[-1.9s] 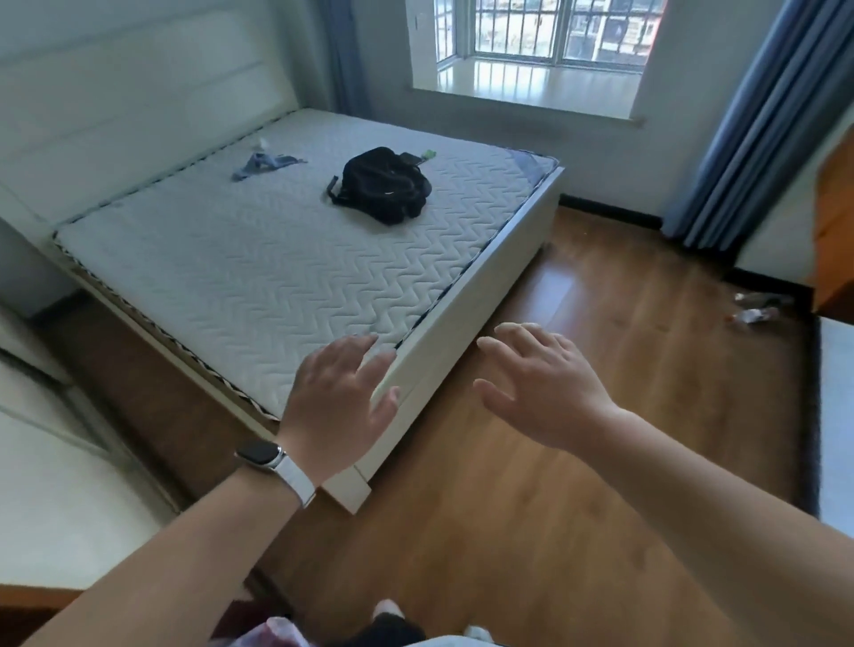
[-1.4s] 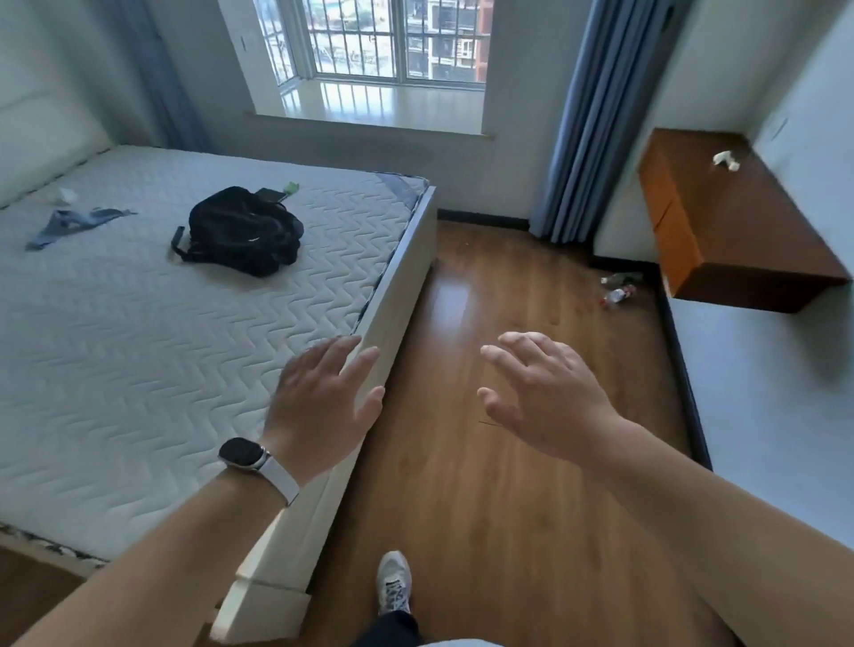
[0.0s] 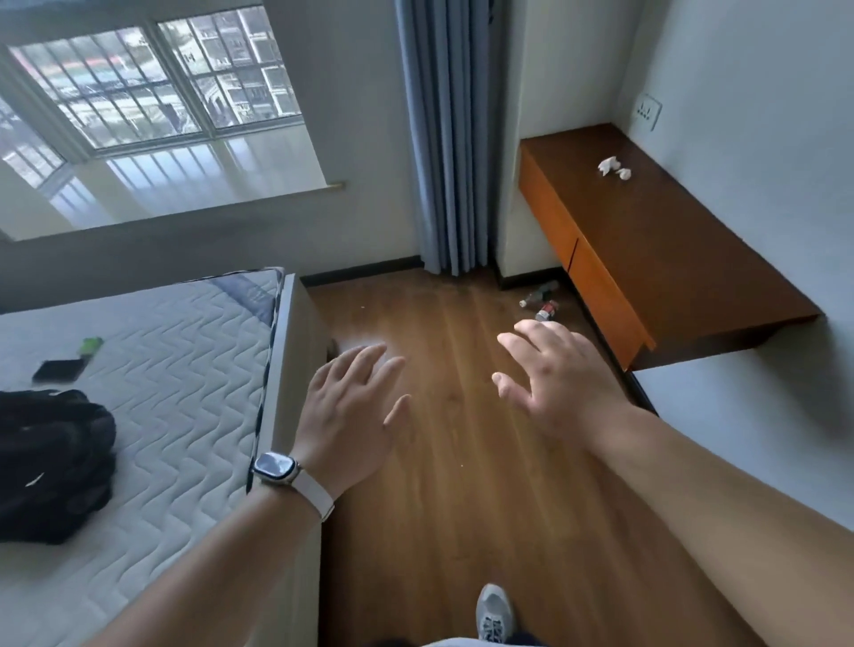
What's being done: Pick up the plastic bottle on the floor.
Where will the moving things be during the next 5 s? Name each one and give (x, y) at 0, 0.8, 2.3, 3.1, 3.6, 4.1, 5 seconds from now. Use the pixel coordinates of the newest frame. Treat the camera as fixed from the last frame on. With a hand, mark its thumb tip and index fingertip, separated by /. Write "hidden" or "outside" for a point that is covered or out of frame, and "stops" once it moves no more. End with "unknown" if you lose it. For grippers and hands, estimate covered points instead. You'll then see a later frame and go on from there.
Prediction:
left hand: (399, 400)/(394, 368) (393, 222)/(392, 201) (492, 143)/(495, 140) (478, 187)/(485, 184) (495, 260)/(502, 256) (516, 299)/(518, 296) (511, 296)/(511, 291)
right hand: (501, 377)/(510, 347) (466, 221)/(482, 215) (529, 146)/(540, 151) (501, 192)/(513, 198) (510, 271)/(520, 271) (533, 312)/(545, 314) (522, 305)/(534, 310)

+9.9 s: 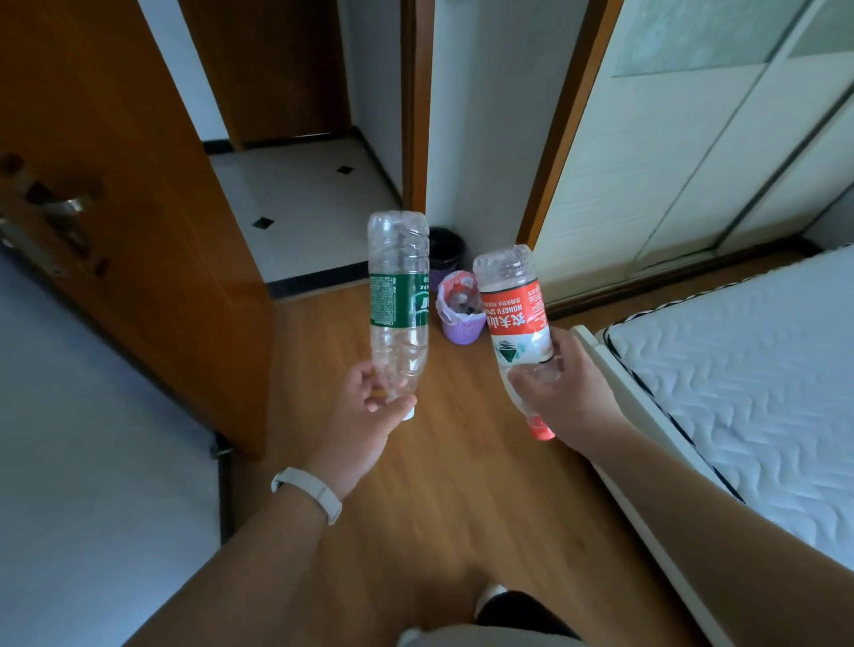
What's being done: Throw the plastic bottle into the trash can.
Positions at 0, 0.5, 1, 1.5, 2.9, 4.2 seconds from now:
clear plastic bottle with green label: (399, 307) (411, 223) (452, 157) (439, 155) (467, 284) (449, 160)
clear plastic bottle with red label: (515, 328) (502, 244) (530, 170) (502, 166) (481, 286) (459, 168)
left hand: (414, 401)/(394, 369) (422, 286)/(408, 265) (456, 206)/(445, 191) (437, 189)/(431, 179) (458, 294)/(456, 290) (458, 141)/(463, 145)
right hand: (510, 369)/(532, 340) (493, 264)/(513, 250) (522, 186)/(536, 179) (496, 180)/(507, 172) (471, 289)/(484, 289) (480, 158)/(492, 159)

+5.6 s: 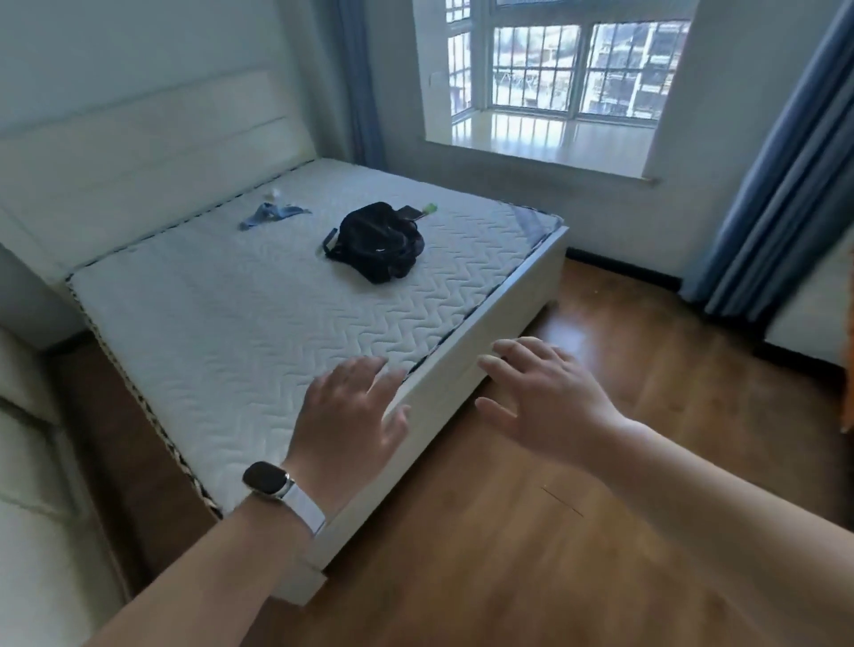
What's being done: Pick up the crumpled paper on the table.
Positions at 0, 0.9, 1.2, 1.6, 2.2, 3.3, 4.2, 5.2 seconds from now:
left hand: (398, 411)/(395, 377) (586, 215)/(593, 204) (642, 200)/(652, 191) (715, 190)/(723, 183) outside outside outside outside
right hand: (482, 404)/(488, 369) (657, 220)/(672, 213) (706, 208)/(725, 209) (773, 202)/(784, 205) outside outside outside outside

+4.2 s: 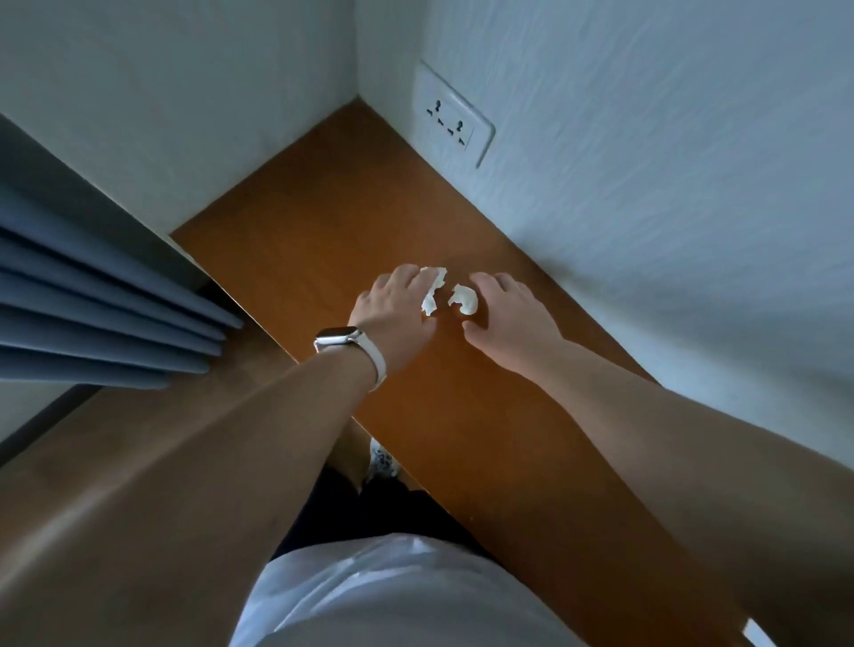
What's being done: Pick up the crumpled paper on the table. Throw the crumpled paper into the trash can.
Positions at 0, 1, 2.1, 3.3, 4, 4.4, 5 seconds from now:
larger crumpled white paper: (432, 291) (425, 291) outside outside outside outside outside
smaller crumpled white paper: (463, 299) (486, 319) outside outside outside hidden outside
left hand: (433, 314)/(435, 267) (426, 298)/(428, 283) outside outside outside outside outside
right hand: (468, 322)/(474, 278) (471, 327)/(486, 306) outside outside outside unknown

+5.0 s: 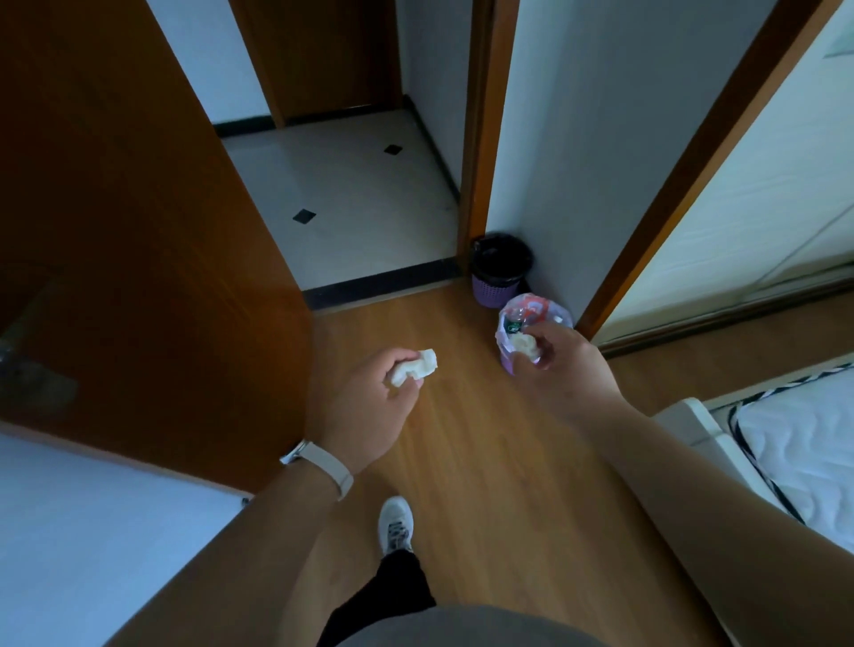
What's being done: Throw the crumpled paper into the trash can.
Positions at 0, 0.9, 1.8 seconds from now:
larger crumpled white paper: (414, 367) (399, 183) (487, 138)
smaller crumpled white paper: (524, 345) (480, 204) (528, 165)
left hand: (418, 379)/(422, 358) (400, 190)/(404, 178) (486, 141)/(491, 137)
right hand: (518, 353)/(520, 333) (475, 204)/(480, 199) (523, 165)/(527, 164)

